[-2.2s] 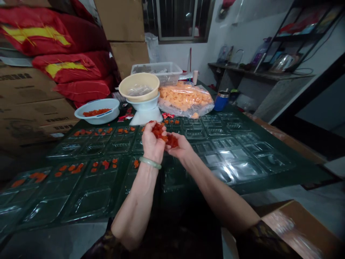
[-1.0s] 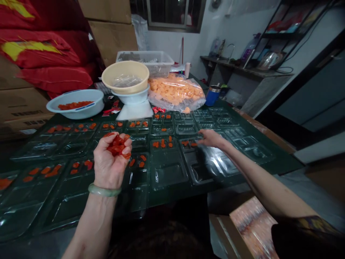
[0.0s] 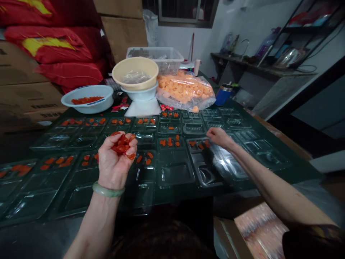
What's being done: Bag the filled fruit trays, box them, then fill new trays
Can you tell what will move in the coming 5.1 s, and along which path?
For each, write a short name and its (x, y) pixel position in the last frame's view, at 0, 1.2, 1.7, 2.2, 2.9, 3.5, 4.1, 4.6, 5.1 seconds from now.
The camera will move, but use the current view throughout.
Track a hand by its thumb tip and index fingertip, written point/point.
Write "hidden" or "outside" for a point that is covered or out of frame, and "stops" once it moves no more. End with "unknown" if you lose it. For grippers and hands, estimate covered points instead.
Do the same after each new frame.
handful of red fruit pieces: (122, 145) (103, 154) (111, 148) (175, 135) (193, 133) (191, 133) (179, 129) (168, 123) (182, 112)
left hand: (123, 138)/(122, 135) (104, 145)/(103, 144) (115, 141)/(114, 138) (178, 127)/(179, 126) (196, 125)/(196, 124) (195, 126)/(195, 125) (183, 121)/(183, 120) (171, 115)/(170, 114) (187, 108)/(185, 107)
right hand: (208, 135)/(208, 138) (174, 137)/(174, 136) (203, 127)/(204, 128) (223, 134)/(223, 136) (231, 125)/(230, 124) (229, 139)/(228, 132) (227, 134)/(227, 136) (187, 111)/(189, 113) (197, 103)/(196, 105)

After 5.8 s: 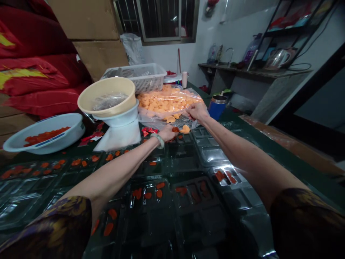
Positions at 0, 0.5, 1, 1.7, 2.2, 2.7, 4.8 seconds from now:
handful of red fruit pieces: (175, 130) (176, 131) (177, 131) (186, 131) hidden hidden (219, 119)
right hand: (187, 111)/(187, 112) (188, 111)/(188, 113) (187, 130)/(186, 125) (197, 132)/(196, 127) (227, 129)/(228, 126) (221, 126)/(225, 123) (207, 120)/(208, 120)

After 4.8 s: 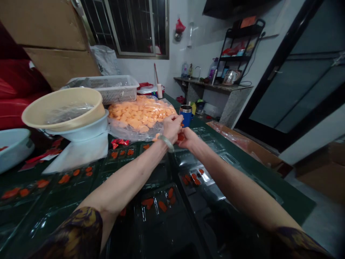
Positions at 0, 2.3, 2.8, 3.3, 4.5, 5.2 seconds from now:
handful of red fruit pieces: (181, 127) (152, 130) (150, 132) (151, 133) (152, 136) (153, 137)
left hand: (182, 116)/(181, 120) (155, 124)/(154, 125) (154, 129)/(151, 128) (154, 128)/(153, 127) (157, 131)/(157, 129) (157, 133)/(159, 131)

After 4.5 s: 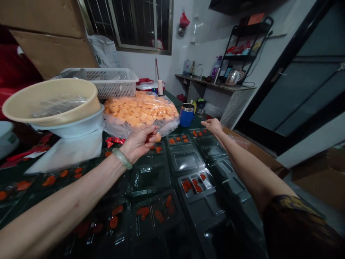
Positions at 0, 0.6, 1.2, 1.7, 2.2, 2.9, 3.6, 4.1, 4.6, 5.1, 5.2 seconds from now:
handful of red fruit pieces: (150, 137) (152, 138) (156, 142) (161, 140) hidden hidden hidden hidden (180, 152) (196, 156) (200, 157)
small bunch of red fruit pieces: hidden hidden (209, 126) (209, 126) (205, 133) (197, 150) (194, 146) hidden hidden hidden hidden
left hand: (156, 131)/(157, 129) (156, 132)/(158, 130) (160, 141)/(163, 133) (166, 134)/(168, 133) (186, 136)/(191, 138) (192, 141)/(194, 144) (191, 148)/(187, 151) (194, 148)/(191, 152) (189, 141)/(189, 146) (220, 159)/(223, 160) (225, 164)/(225, 167)
right hand: (202, 125)/(204, 126) (203, 123)/(204, 125) (208, 119)/(207, 121) (208, 122)/(208, 121) (183, 129)/(185, 126) (191, 141)/(193, 142) (196, 136)/(195, 138) (196, 141)/(202, 146) unknown

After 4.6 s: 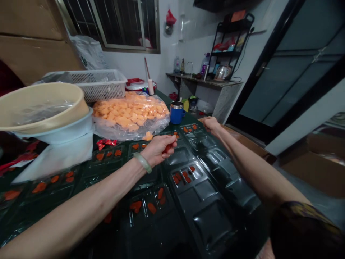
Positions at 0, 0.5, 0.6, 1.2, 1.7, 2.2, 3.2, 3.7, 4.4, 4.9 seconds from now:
handful of red fruit pieces: (168, 147) (184, 150) (187, 151) (205, 153) (212, 160) hidden hidden hidden hidden hidden
left hand: (177, 136)/(176, 141) (207, 150)/(209, 151) (211, 155)/(212, 158) (211, 148)/(211, 147) (220, 152)/(220, 153) (219, 149)/(216, 154) (215, 146)/(218, 146) (226, 148)/(222, 154) (161, 228)/(155, 225) outside/(60, 253)

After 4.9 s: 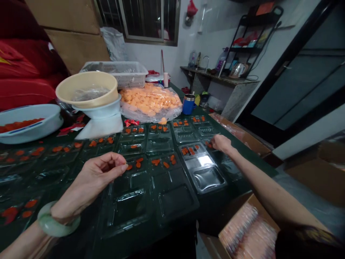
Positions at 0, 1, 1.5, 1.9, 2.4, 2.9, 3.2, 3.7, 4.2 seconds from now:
small bunch of red fruit pieces: hidden hidden hidden hidden hidden (88, 172) (62, 139) hidden hidden
left hand: (130, 165)/(126, 162) outside unknown
right hand: (213, 143)/(213, 144) outside (76, 230)/(70, 230) (161, 163)/(161, 158) (158, 164)/(163, 168) (77, 166)/(80, 167) (57, 134)/(52, 136) (32, 150)/(35, 152) (41, 139)/(40, 140)

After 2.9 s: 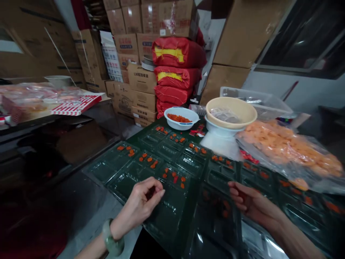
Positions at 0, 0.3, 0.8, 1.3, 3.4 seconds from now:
small bunch of red fruit pieces: (244, 198) (230, 153) hidden hidden (219, 159)
left hand: (163, 190)/(161, 195) (129, 180)/(127, 177) (117, 180)/(114, 175) (118, 159)/(116, 157) (180, 118)/(183, 117)
right hand: (234, 183)/(232, 184) (225, 147)/(224, 147) (184, 137)/(182, 138) (194, 135)/(190, 134) (219, 151)/(214, 151)

